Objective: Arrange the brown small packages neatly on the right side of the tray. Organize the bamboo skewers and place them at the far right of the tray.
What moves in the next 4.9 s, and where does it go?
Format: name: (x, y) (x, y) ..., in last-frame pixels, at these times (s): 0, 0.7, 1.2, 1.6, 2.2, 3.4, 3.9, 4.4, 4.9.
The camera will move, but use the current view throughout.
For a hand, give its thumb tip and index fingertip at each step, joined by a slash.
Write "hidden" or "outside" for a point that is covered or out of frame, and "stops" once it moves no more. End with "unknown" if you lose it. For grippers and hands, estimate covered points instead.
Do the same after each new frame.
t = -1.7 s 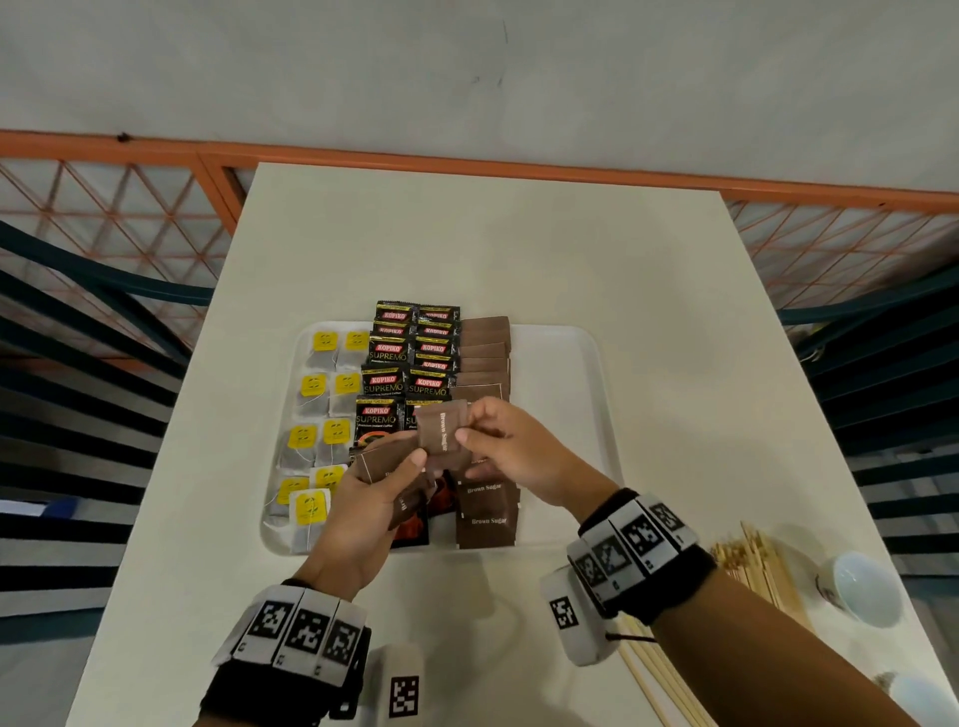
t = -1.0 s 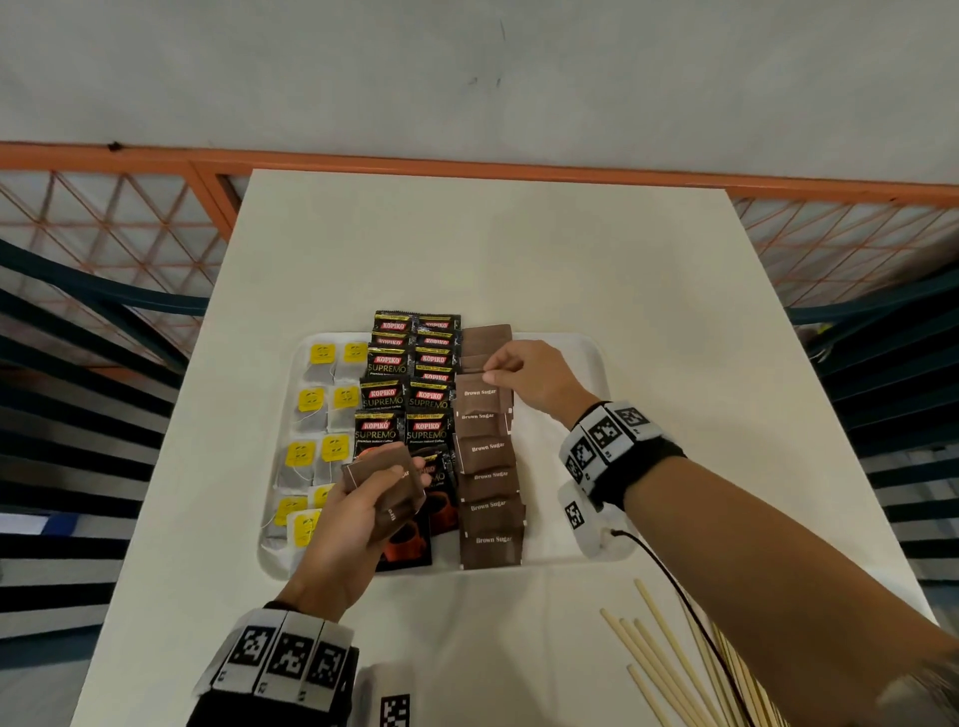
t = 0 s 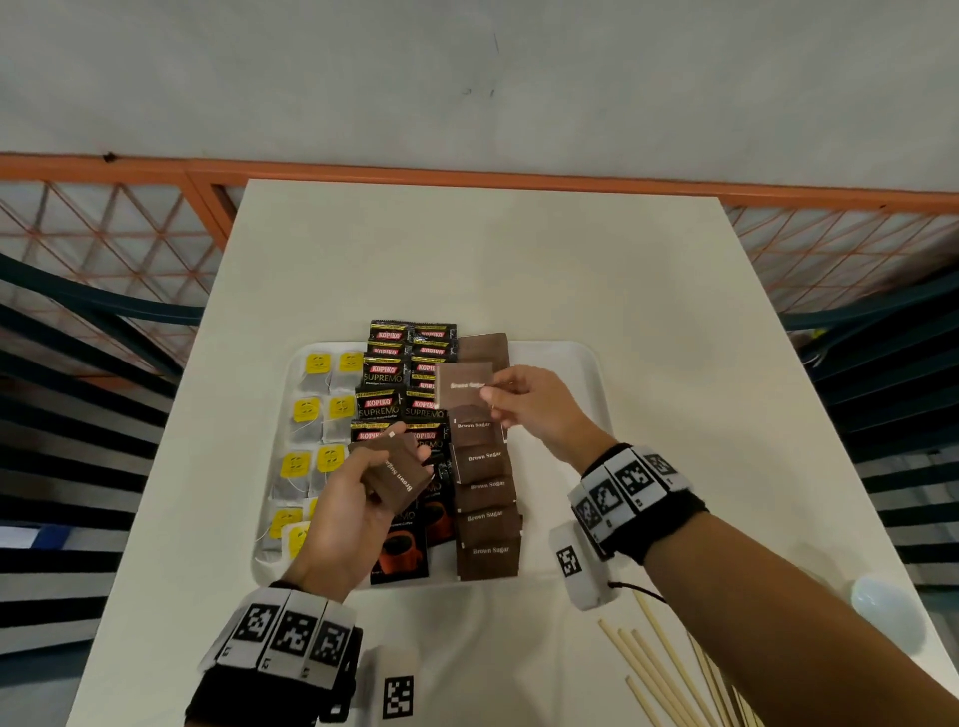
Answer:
brown sugar packet: hidden (427, 448) (470, 383) (487, 350) (501, 334) (480, 341) (480, 341) hidden hidden
brown sugar packet: (394, 472) (394, 441) (394, 440) (386, 452) (402, 433) (454, 381) (478, 362) stops
left hand: (387, 451)/(409, 423) (415, 430)/(418, 405) (402, 427)/(413, 410) (393, 446)/(406, 427) (408, 427)/(409, 420) (391, 420)/(405, 407) (127, 635)/(168, 625) (342, 658)/(367, 664) outside
right hand: (483, 392)/(483, 384) (470, 375)/(476, 384) (484, 368)/(474, 358) (503, 332)/(491, 326) (515, 340)/(508, 330) (470, 382)/(468, 383) (495, 356)/(506, 352) (581, 477)/(583, 484) (739, 693)/(779, 688)

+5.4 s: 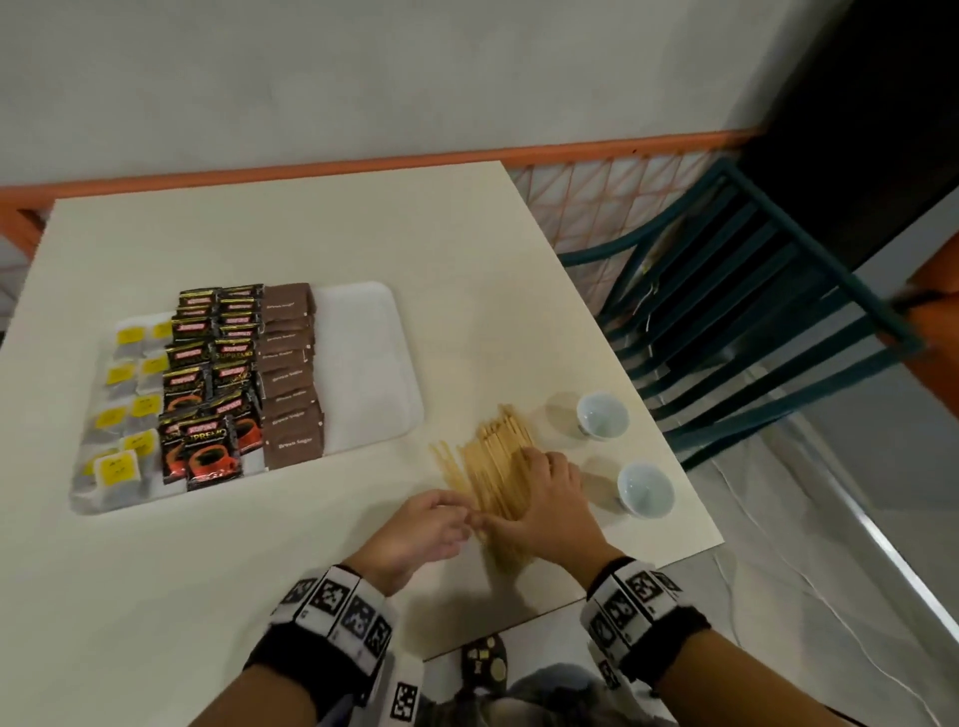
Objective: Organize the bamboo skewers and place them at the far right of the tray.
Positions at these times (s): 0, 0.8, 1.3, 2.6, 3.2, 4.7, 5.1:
bundle of bamboo skewers: (499, 477) (471, 480) (470, 472) (535, 460) (467, 441) (418, 448) (381, 385)
left hand: (466, 512)/(474, 507) (469, 490)/(481, 482) (486, 474)/(473, 464) (467, 479)/(477, 457) (439, 461)/(419, 429) (418, 358)/(405, 324) (354, 407)/(402, 400)
right hand: (472, 520)/(524, 449) (477, 488)/(487, 479) (472, 484)/(484, 480) (511, 465)/(525, 469) (429, 447)/(428, 443) (377, 464)/(387, 458) (323, 404)/(336, 380)

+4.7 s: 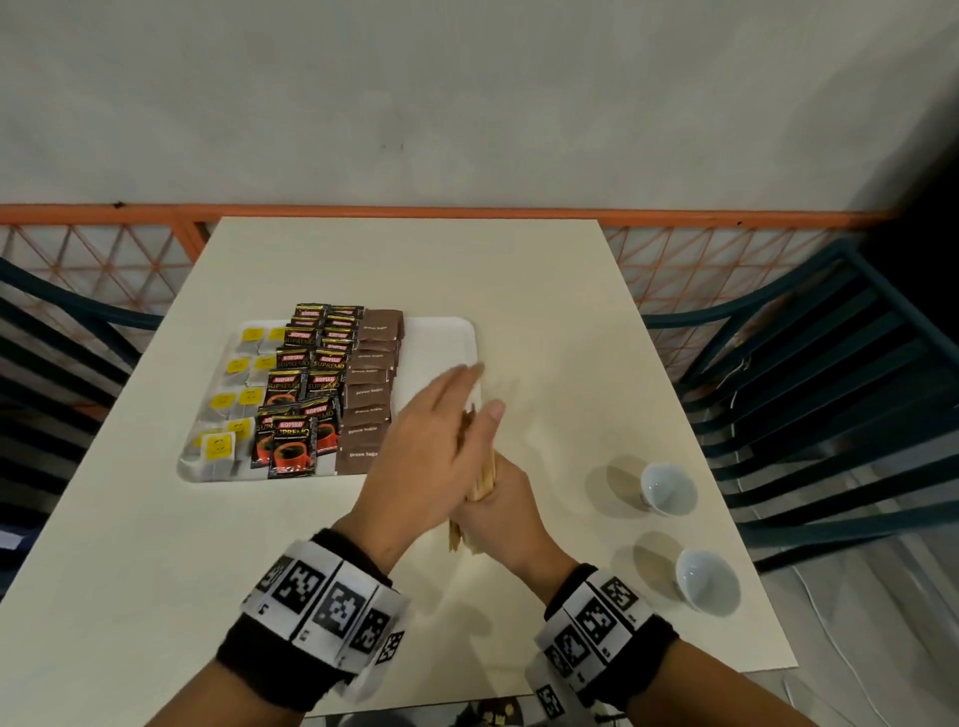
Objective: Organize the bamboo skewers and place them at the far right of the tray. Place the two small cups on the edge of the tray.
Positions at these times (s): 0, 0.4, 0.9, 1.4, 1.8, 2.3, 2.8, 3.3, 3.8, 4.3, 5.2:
bundle of bamboo skewers: (477, 483) (460, 418) (397, 437) (387, 460) (432, 420) (430, 393) (435, 392) (429, 327) stops
white plastic tray: (339, 396) (339, 396) (339, 396) (339, 396) (339, 396) (339, 396) (339, 396) (348, 402) (348, 391) (349, 338) (345, 329)
left hand: (493, 398)/(485, 363) (425, 431)/(470, 434) (340, 367)/(378, 373) (392, 393)/(381, 363) (431, 349)/(408, 326) (411, 405)/(414, 398) (410, 409)/(416, 411) (231, 511)/(192, 459) (213, 481)/(206, 452) (227, 413)/(220, 391) (389, 420)/(400, 404)
right hand: (435, 490)/(446, 486) (401, 424)/(416, 405) (335, 437)/(334, 424) (322, 450)/(325, 436) (390, 402)/(397, 390) (415, 380)/(443, 378) (427, 387)/(464, 371) (431, 480)/(469, 427) (445, 465)/(466, 428) (435, 397)/(461, 369) (503, 479)/(504, 466)

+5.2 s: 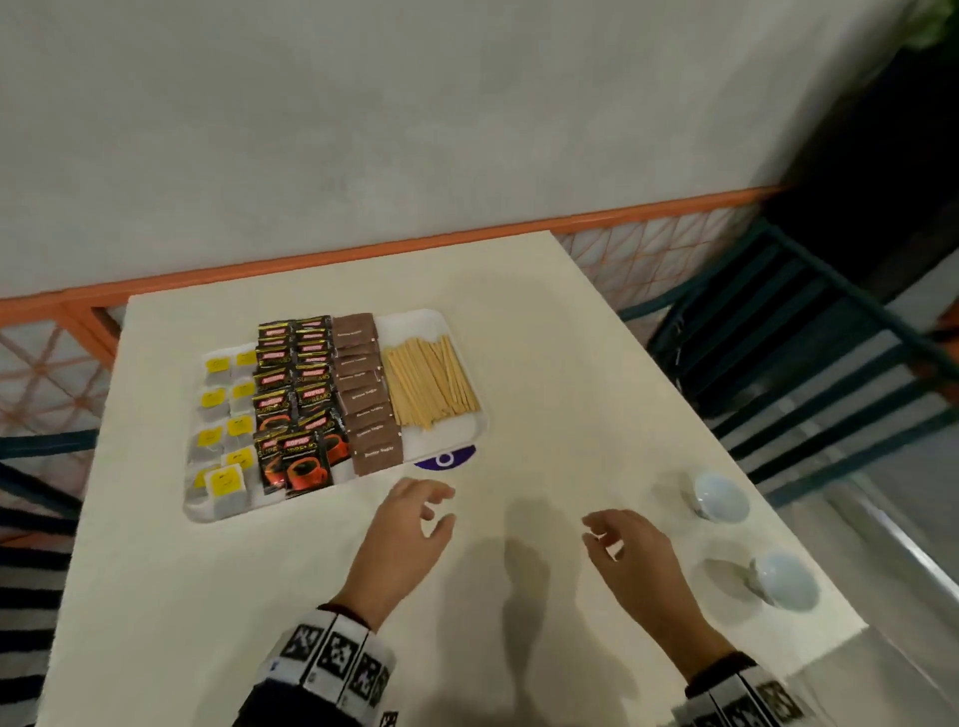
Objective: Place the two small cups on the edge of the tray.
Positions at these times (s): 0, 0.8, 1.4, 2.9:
small white cup: (718, 498) (729, 504) (586, 442) (512, 376)
small white cup: (782, 580) (787, 586) (657, 414) (482, 328)
left hand: (451, 513)/(457, 491) (751, 530)/(745, 469) (616, 455)/(580, 405) (534, 390)/(497, 346)
right hand: (584, 541)/(578, 526) (768, 610)/(787, 538) (652, 448)/(650, 389) (484, 349)/(480, 298)

